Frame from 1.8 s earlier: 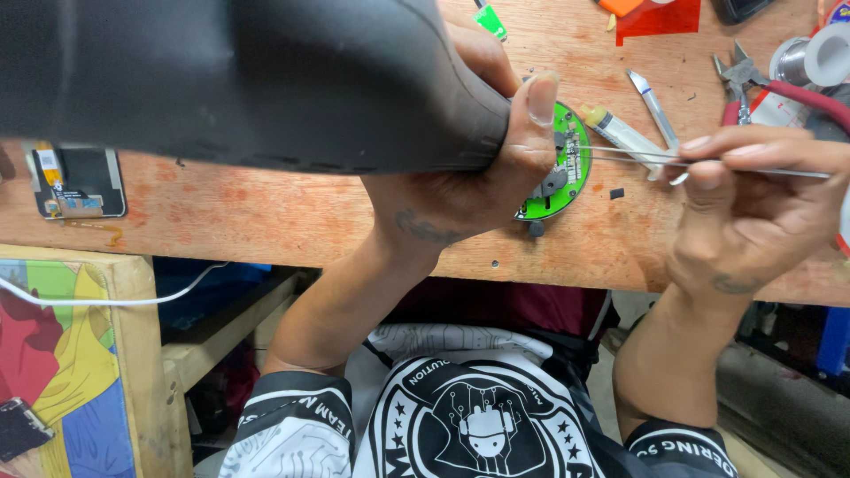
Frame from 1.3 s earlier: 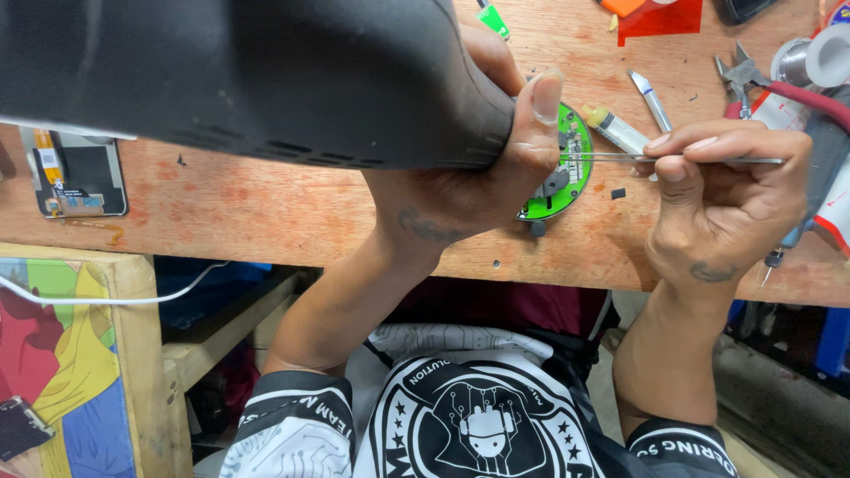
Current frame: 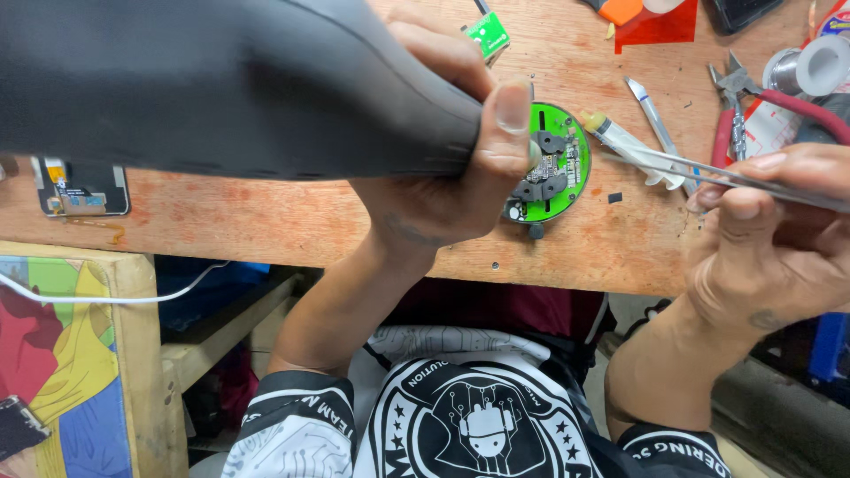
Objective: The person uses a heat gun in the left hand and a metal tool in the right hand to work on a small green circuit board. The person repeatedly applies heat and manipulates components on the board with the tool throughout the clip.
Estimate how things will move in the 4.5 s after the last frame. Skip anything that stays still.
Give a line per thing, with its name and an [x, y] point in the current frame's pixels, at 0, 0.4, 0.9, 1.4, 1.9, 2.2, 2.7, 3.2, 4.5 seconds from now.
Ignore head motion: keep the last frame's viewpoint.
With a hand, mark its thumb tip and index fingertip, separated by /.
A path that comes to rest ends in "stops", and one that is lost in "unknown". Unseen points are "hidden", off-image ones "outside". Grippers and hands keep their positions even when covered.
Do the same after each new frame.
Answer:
black heat gun: [239, 90] [384, 48] [289, 63] [265, 79] [273, 78] [282, 76] [284, 77] [324, 67] [310, 82]
metal tweezers: [737, 181] [688, 162] [672, 178] [648, 196] [645, 190] [648, 190] [646, 191] [645, 194] [604, 262]
left hand: [517, 87]/[486, 104] [561, 76]/[540, 116] [529, 97]/[503, 110] [535, 123]/[510, 121] [536, 123]/[515, 119] [534, 121]/[514, 116] [538, 119]/[520, 113] [543, 122]/[521, 94] [554, 120]/[539, 113]
right hand: [738, 192]/[771, 177] [665, 166]/[694, 155] [656, 173]/[716, 161] [629, 189]/[670, 186] [620, 187]/[662, 183] [621, 183]/[660, 182] [618, 184]/[658, 184] [617, 186]/[657, 188] [580, 249]/[625, 264]

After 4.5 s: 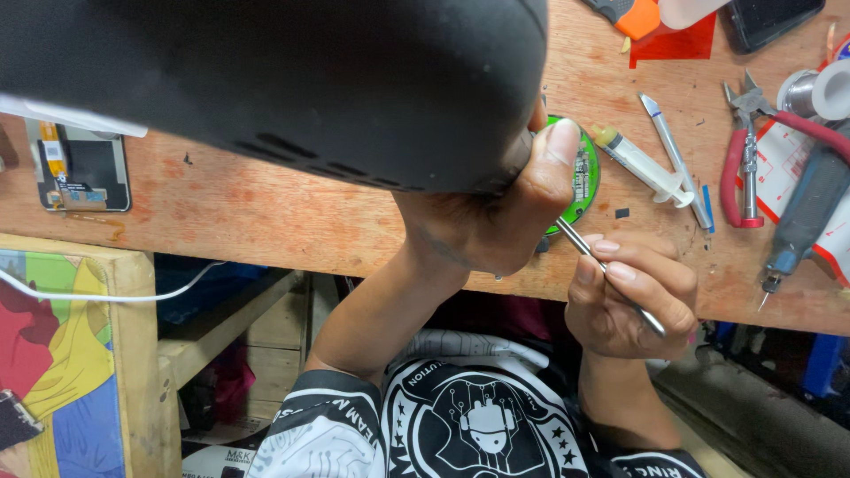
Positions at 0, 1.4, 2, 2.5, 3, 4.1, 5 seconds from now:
black heat gun: [319, 82] [303, 85] [300, 86] [304, 84] [308, 85] [370, 74] [325, 82]
left hand: [564, 131]/[550, 124] [555, 138]/[536, 130] [555, 139]/[533, 132] [557, 135]/[533, 129] [552, 139]/[534, 129] [565, 137]/[553, 125] [519, 144]/[524, 116]
right hand: [582, 258]/[627, 276] [579, 246]/[617, 260] [574, 246]/[612, 258] [569, 245]/[612, 258] [572, 248]/[614, 259] [592, 253]/[640, 267] [580, 243]/[618, 257]

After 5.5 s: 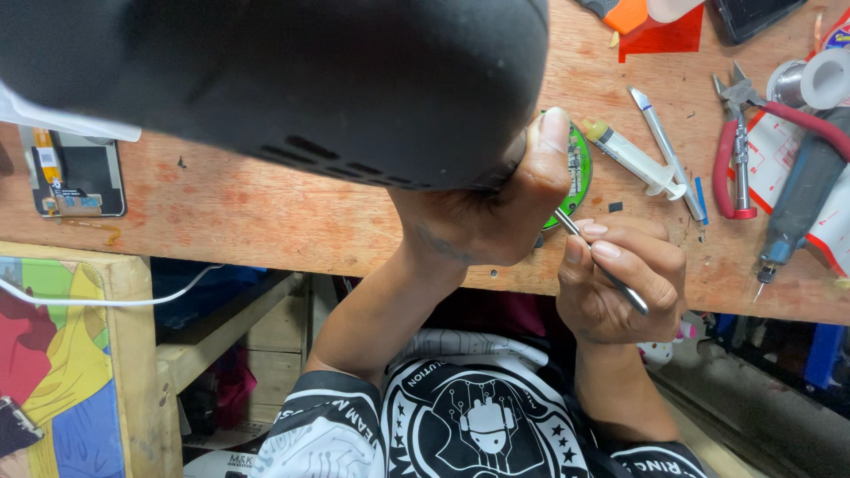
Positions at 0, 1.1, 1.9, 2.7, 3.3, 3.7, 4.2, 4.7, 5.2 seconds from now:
black heat gun: [316, 80] [299, 87] [272, 92] [253, 96] [268, 96] [268, 97] [268, 96] [264, 102] [250, 103]
metal tweezers: [598, 258] [607, 258] [632, 227] [670, 176] [657, 175] [657, 171] [657, 167] [685, 177] [692, 182]
left hand: [528, 135]/[532, 114] [541, 120]/[552, 120] [536, 119]/[504, 110] [522, 107]/[502, 116] [537, 125]/[513, 122] [535, 123]/[512, 119] [535, 121]/[515, 126] [535, 123]/[512, 125] [524, 122]/[508, 130]
right hand: [569, 238]/[610, 248] [585, 239]/[624, 255] [624, 219]/[659, 227] [649, 178]/[694, 174] [629, 173]/[673, 171] [629, 168]/[671, 166] [631, 168]/[674, 165] [671, 175]/[714, 176] [675, 183]/[720, 184]

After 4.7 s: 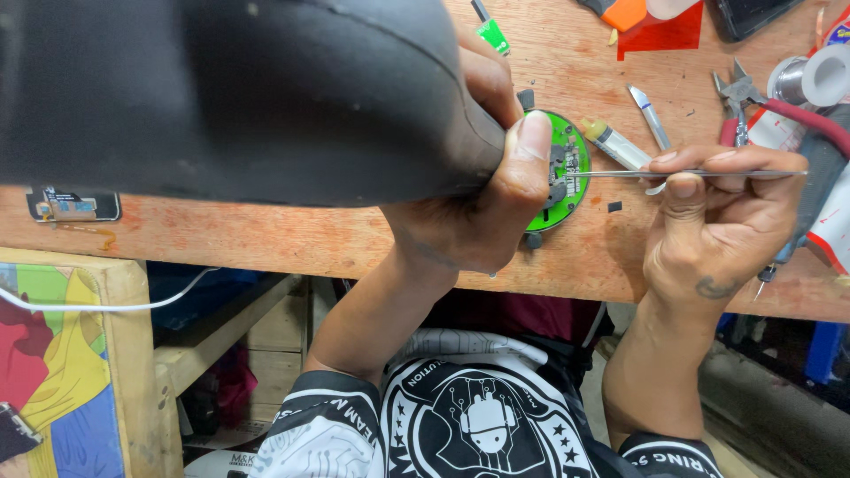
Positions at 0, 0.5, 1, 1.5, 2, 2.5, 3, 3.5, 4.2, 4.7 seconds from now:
black heat gun: [259, 104] [246, 104] [243, 102] [242, 103] [277, 98] [276, 98] [273, 101] [268, 100] [274, 106] [276, 103]
metal tweezers: [685, 174] [692, 178] [695, 180] [672, 183] [667, 179] [661, 181] [677, 183] [696, 182] [665, 188] [666, 187]
right hand: [672, 172]/[714, 173] [675, 180]/[720, 180] [678, 185]/[720, 191] [649, 184]/[699, 186] [640, 178]/[686, 181] [634, 176]/[680, 180] [656, 178]/[703, 186] [679, 187]/[728, 188] [639, 184]/[683, 191] [641, 180]/[685, 184]

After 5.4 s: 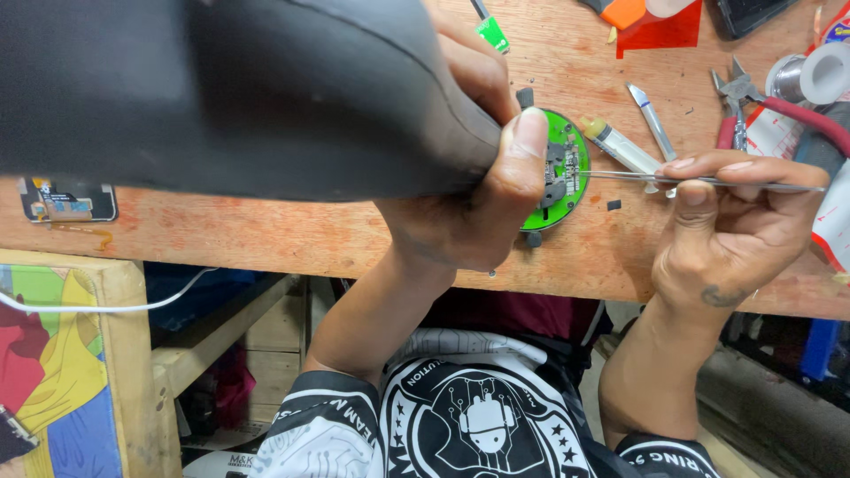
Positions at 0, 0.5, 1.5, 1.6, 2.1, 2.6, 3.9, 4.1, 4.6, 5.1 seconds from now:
metal tweezers: [699, 181] [699, 184] [655, 189] [654, 189] [655, 189] [692, 183] [656, 184] [661, 185] [613, 257] [606, 248]
left hand: [527, 121]/[510, 137] [519, 109]/[498, 120] [514, 112]/[493, 123] [513, 112]/[495, 128] [515, 111]/[497, 127] [518, 115]/[496, 127] [521, 111]/[499, 117] [521, 111]/[499, 117] [531, 119]/[513, 124] [530, 120]/[513, 130]
right hand: [678, 181]/[728, 184] [685, 185]/[734, 187] [632, 183]/[675, 190] [632, 183]/[675, 190] [633, 184]/[677, 190] [679, 184]/[725, 187] [634, 183]/[675, 186] [639, 182]/[682, 183] [602, 251]/[652, 268] [594, 244]/[638, 256]

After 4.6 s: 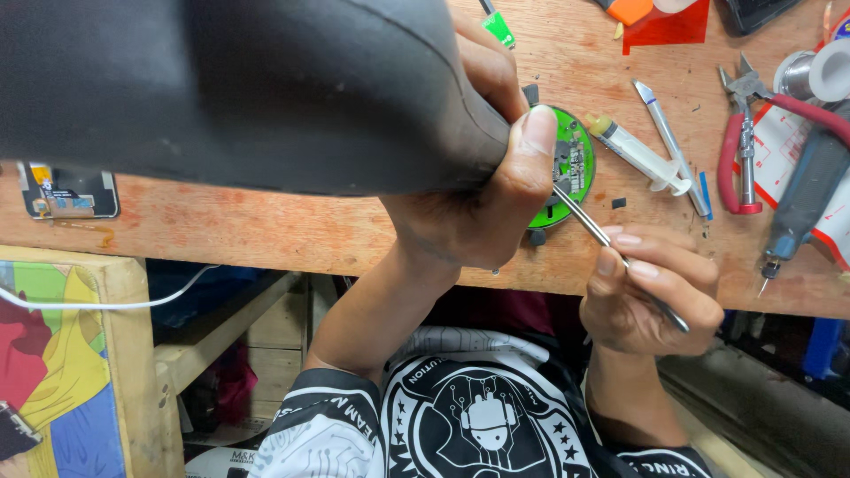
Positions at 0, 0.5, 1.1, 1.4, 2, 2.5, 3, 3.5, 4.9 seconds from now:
metal tweezers: [616, 255] [610, 246] [611, 245] [610, 245] [653, 234] [648, 234] [613, 241] [611, 239] [633, 238]
right hand: [605, 249]/[655, 267] [597, 242]/[642, 254] [597, 240]/[640, 253] [596, 240]/[639, 252] [644, 230]/[693, 247] [634, 231]/[686, 243] [601, 237]/[647, 247] [599, 237]/[644, 245] [624, 237]/[672, 248]

